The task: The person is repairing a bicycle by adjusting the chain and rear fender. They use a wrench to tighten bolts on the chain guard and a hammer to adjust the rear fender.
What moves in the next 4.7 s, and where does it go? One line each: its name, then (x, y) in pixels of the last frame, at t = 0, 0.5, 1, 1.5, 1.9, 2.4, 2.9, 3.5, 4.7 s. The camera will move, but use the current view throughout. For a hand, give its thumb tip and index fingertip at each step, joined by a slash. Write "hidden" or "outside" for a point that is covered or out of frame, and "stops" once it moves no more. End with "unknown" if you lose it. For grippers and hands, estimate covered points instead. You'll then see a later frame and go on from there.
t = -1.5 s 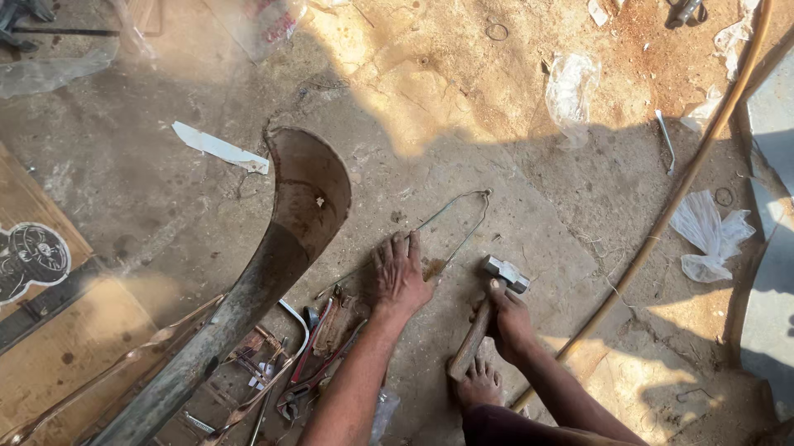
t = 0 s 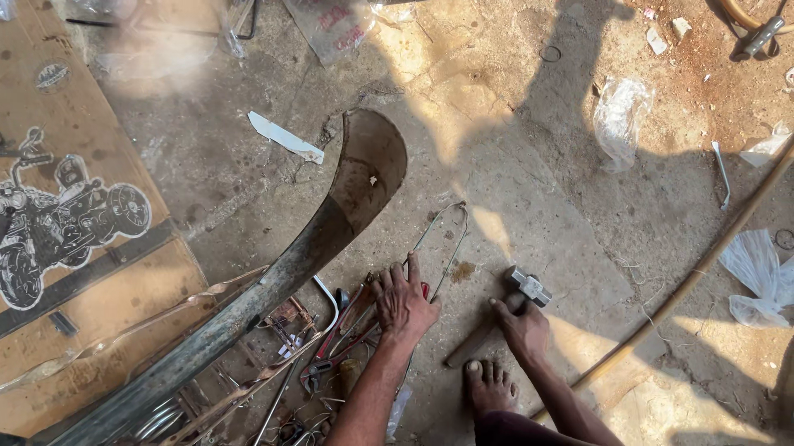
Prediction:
hammer with wooden handle: (509, 310) (513, 251) (516, 212) (521, 249) (536, 257) (448, 304) (354, 367) (349, 314) (521, 232)
U-shaped wire fender stay: (440, 245) (441, 245) (443, 234) (416, 236) (416, 282) stops
long red-handled pliers: (333, 351) (333, 351) (333, 351) (333, 351) hidden hidden hidden hidden (789, 230)
left hand: (441, 300)/(407, 253) (434, 302)/(408, 247) (440, 296)/(410, 243) (441, 285)/(404, 245) (413, 332)/(398, 327) (359, 363)/(395, 315) (260, 367)/(317, 318) (301, 266)/(327, 254) (446, 191)/(480, 171)
right hand: (496, 306)/(517, 315) (502, 272)/(524, 239) (507, 229)/(523, 201) (514, 246)/(515, 234) (529, 252)/(525, 254) (497, 352)/(441, 301) (382, 318)/(380, 292) (389, 343)/(383, 334) (730, 225)/(732, 184)

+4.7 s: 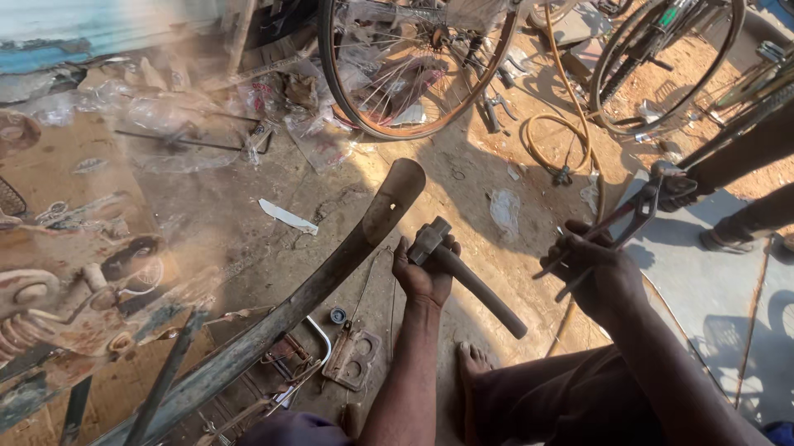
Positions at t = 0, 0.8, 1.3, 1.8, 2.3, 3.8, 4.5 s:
hammer with wooden handle: (457, 268) (464, 243) (460, 236) (460, 231) (472, 215) (457, 215) (477, 231)
long red-handled pliers: (604, 240) (440, 212) (387, 212) (370, 211) (411, 208) (401, 229) (411, 211)
left hand: (401, 238)/(425, 224) (386, 224)/(399, 210) (384, 221)/(396, 205) (379, 231)/(394, 214) (387, 221)/(401, 199) (400, 220)/(410, 204) (402, 216)/(414, 196)
right hand: (577, 243)/(574, 223) (493, 199)/(510, 185) (437, 184)/(443, 183) (424, 188)/(425, 176) (478, 188)/(470, 172) (472, 223)/(438, 213) (470, 204)/(423, 206)

